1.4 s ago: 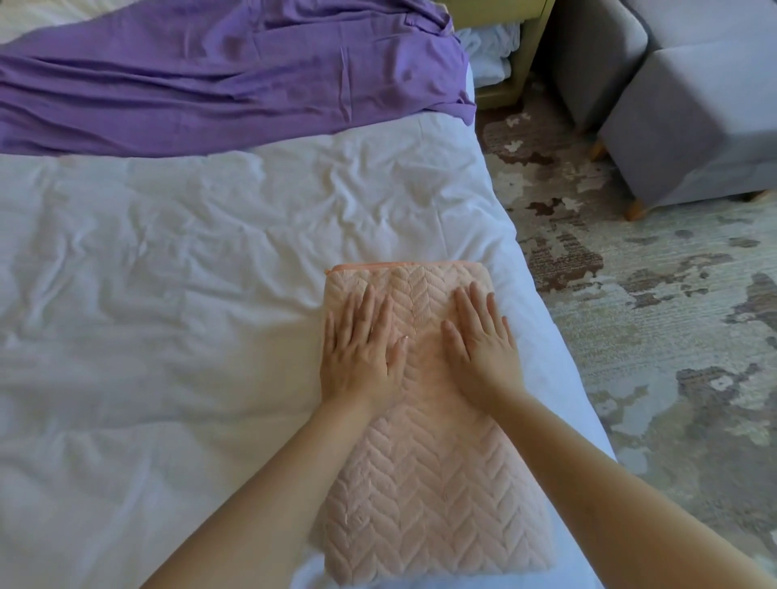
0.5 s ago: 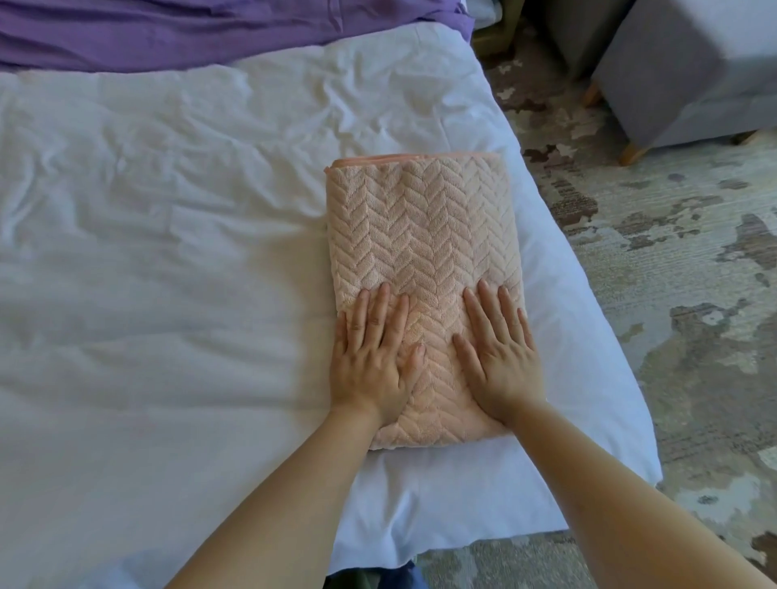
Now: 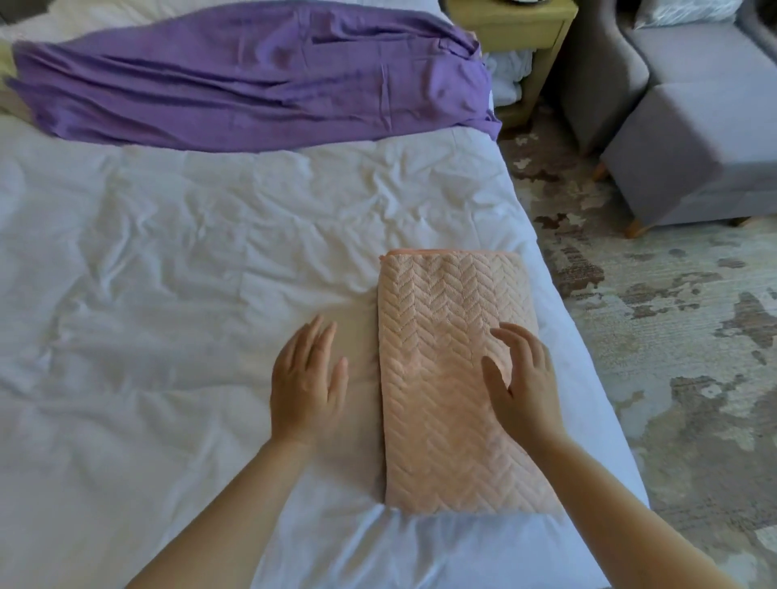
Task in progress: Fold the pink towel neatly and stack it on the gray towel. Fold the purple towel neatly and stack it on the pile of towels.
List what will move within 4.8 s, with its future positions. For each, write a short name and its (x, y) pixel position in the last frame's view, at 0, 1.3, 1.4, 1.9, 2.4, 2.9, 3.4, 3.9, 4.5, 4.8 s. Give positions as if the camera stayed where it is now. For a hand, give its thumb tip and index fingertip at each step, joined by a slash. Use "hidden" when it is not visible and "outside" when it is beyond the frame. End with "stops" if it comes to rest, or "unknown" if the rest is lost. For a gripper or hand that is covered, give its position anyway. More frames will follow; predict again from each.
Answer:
purple towel with yellow and gray panels: (267, 79) (264, 104) (267, 101) (262, 119) (236, 128) (182, 156) (231, 155) (202, 170) (169, 140) (139, 76)
left hand: (342, 355)/(331, 329) (218, 221)/(208, 203) (217, 220)/(208, 202) (170, 183)/(159, 145) outside unknown
right hand: (486, 357)/(492, 330) (288, 153)/(291, 148) (287, 158)/(292, 156) (218, 166)/(221, 173) outside unknown

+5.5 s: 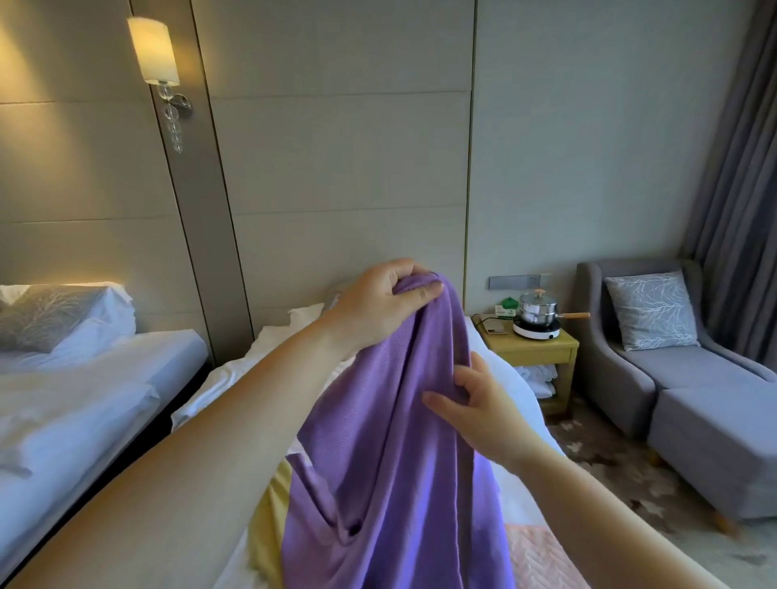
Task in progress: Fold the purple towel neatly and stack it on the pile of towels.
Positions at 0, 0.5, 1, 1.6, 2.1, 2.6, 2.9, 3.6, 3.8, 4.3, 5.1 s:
purple towel with yellow and gray panels: (395, 449) (379, 438) (388, 489) (354, 447) (362, 463) (379, 489) (374, 474) (350, 492) (347, 487) (355, 479) (356, 496)
left hand: (439, 283)/(443, 285) (322, 299)/(321, 296) (415, 353)/(418, 359) (378, 275)/(394, 266) (369, 352)/(359, 312) (422, 357)/(428, 361) (393, 335)/(408, 335) (391, 378)/(383, 383) (382, 341)/(385, 353) (349, 353)/(353, 330) (368, 363)/(371, 381)
right hand: (424, 395)/(431, 403) (441, 341)/(446, 367) (434, 390)/(436, 384) (403, 419)/(402, 408) (413, 343)/(414, 362) (427, 396)/(428, 380) (422, 414)/(410, 418) (396, 394)/(397, 401) (412, 428)/(415, 431) (423, 377)/(416, 391) (442, 405)/(435, 408)

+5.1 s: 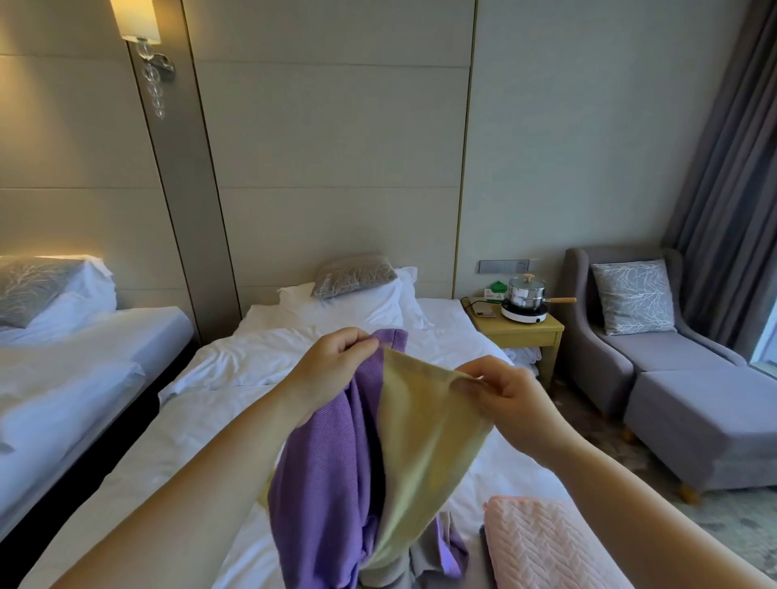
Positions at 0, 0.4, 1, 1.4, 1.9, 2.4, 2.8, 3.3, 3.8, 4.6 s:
purple towel with yellow and gray panels: (370, 468) (365, 482) (316, 485) (313, 491) (346, 497) (350, 474) (354, 472) (350, 433) (312, 390) (231, 471)
left hand: (381, 338)/(383, 356) (383, 356)/(401, 363) (335, 343)/(333, 332) (352, 357)/(352, 359) (370, 395)/(370, 369) (345, 341)/(354, 354) (348, 340)/(337, 366) (327, 283)/(332, 289) (207, 246)/(217, 248) (279, 345)/(274, 347)
right hand: (455, 380)/(449, 383) (397, 370)/(380, 367) (321, 330)/(324, 333) (343, 340)/(357, 327) (376, 373)/(387, 354) (369, 354)/(371, 361) (352, 358)/(353, 362) (346, 383)/(347, 382) (361, 272)/(360, 277) (289, 380)/(284, 370)

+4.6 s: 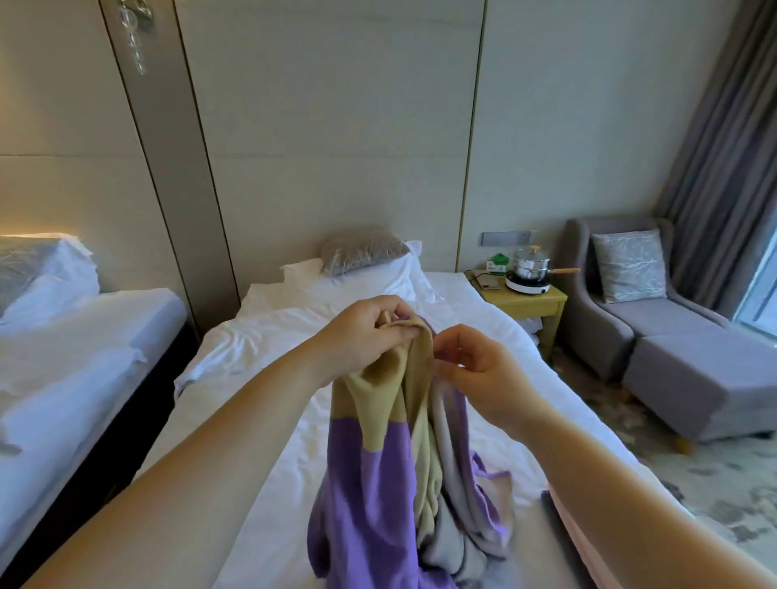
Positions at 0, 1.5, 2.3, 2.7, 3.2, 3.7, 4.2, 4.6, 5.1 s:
purple towel with yellow and gray panels: (395, 468) (413, 434) (437, 475) (429, 435) (399, 412) (391, 404) (392, 400) (387, 399) (389, 409)
left hand: (422, 326)/(419, 330) (407, 265)/(411, 259) (460, 344)/(442, 346) (446, 267)/(433, 269) (404, 237)/(401, 241) (351, 238)/(352, 235) (397, 236)/(399, 232) (391, 229)/(392, 226) (347, 298)/(326, 285)
right hand: (431, 365)/(429, 355) (424, 365)/(430, 373) (459, 348)/(459, 341) (447, 371)/(447, 368) (410, 380)/(417, 380) (452, 321)/(440, 314) (403, 357)/(400, 348) (390, 371)/(402, 366) (446, 277)/(444, 281)

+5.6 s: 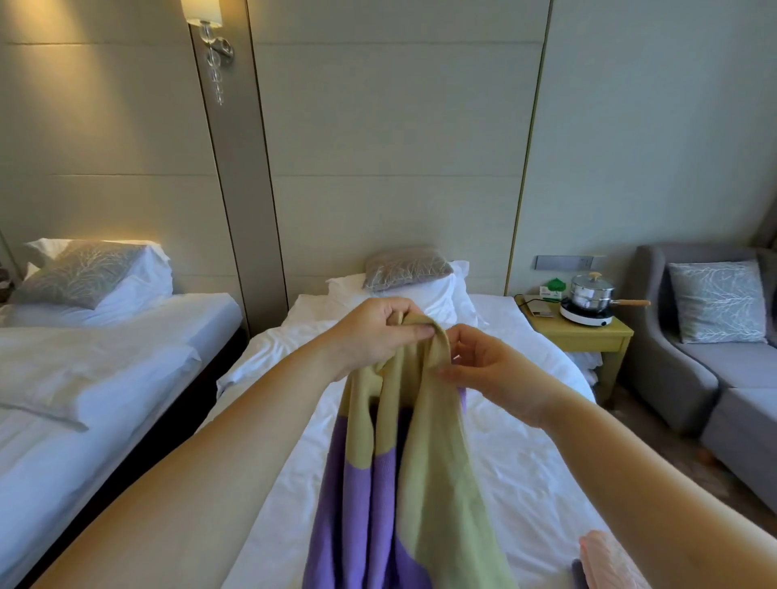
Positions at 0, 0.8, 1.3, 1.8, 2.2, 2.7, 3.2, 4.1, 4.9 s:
purple towel with yellow and gray panels: (401, 468) (406, 473) (405, 468) (397, 480) (415, 491) (400, 461) (414, 489) (410, 501) (412, 518)
left hand: (436, 327)/(426, 335) (385, 352)/(372, 320) (424, 310)/(411, 322) (397, 350)/(382, 322) (448, 369)/(436, 386) (387, 326)/(386, 341) (459, 376)/(471, 379) (437, 390)/(439, 385) (448, 383)/(454, 394)
right hand: (433, 372)/(436, 361) (457, 342)/(450, 345) (459, 421)/(446, 409) (463, 377)/(479, 385) (452, 401)/(463, 405) (485, 401)/(493, 401) (451, 379)/(455, 381) (449, 378)/(455, 378) (455, 385)/(462, 373)

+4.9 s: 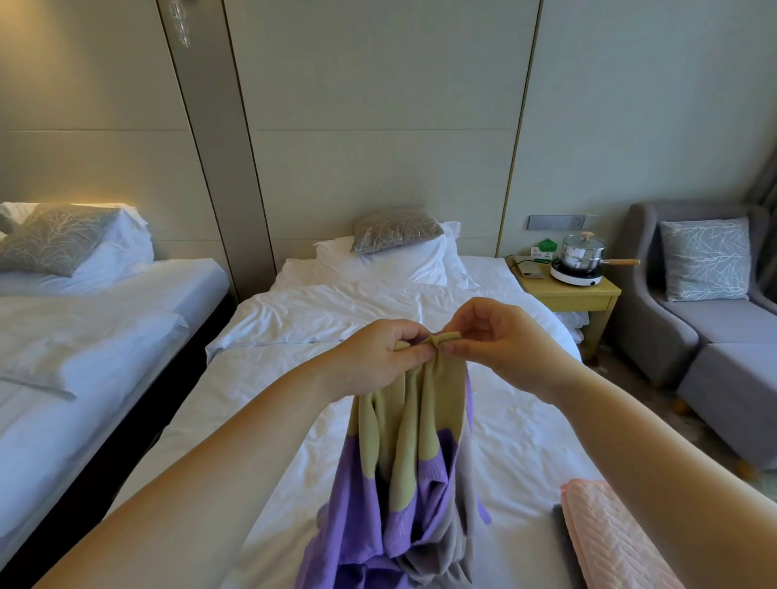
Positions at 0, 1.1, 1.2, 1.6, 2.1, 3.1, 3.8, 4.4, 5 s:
purple towel with yellow and gray panels: (398, 480) (381, 507) (382, 507) (389, 502) (381, 394) (389, 457) (391, 484) (379, 471) (395, 488)
left hand: (436, 346)/(442, 356) (387, 347)/(395, 339) (390, 338)/(396, 337) (398, 367)/(405, 345) (351, 216)/(385, 202) (299, 280)/(320, 274) (411, 348)/(417, 347) (350, 344)/(351, 338) (334, 387)/(327, 383)
right hand: (443, 347)/(451, 335) (392, 379)/(389, 368) (393, 373)/(399, 364) (406, 357)/(409, 352) (397, 332)/(377, 312) (474, 400)/(481, 399) (478, 430)/(475, 427) (506, 385)/(490, 378) (564, 339)/(545, 346)

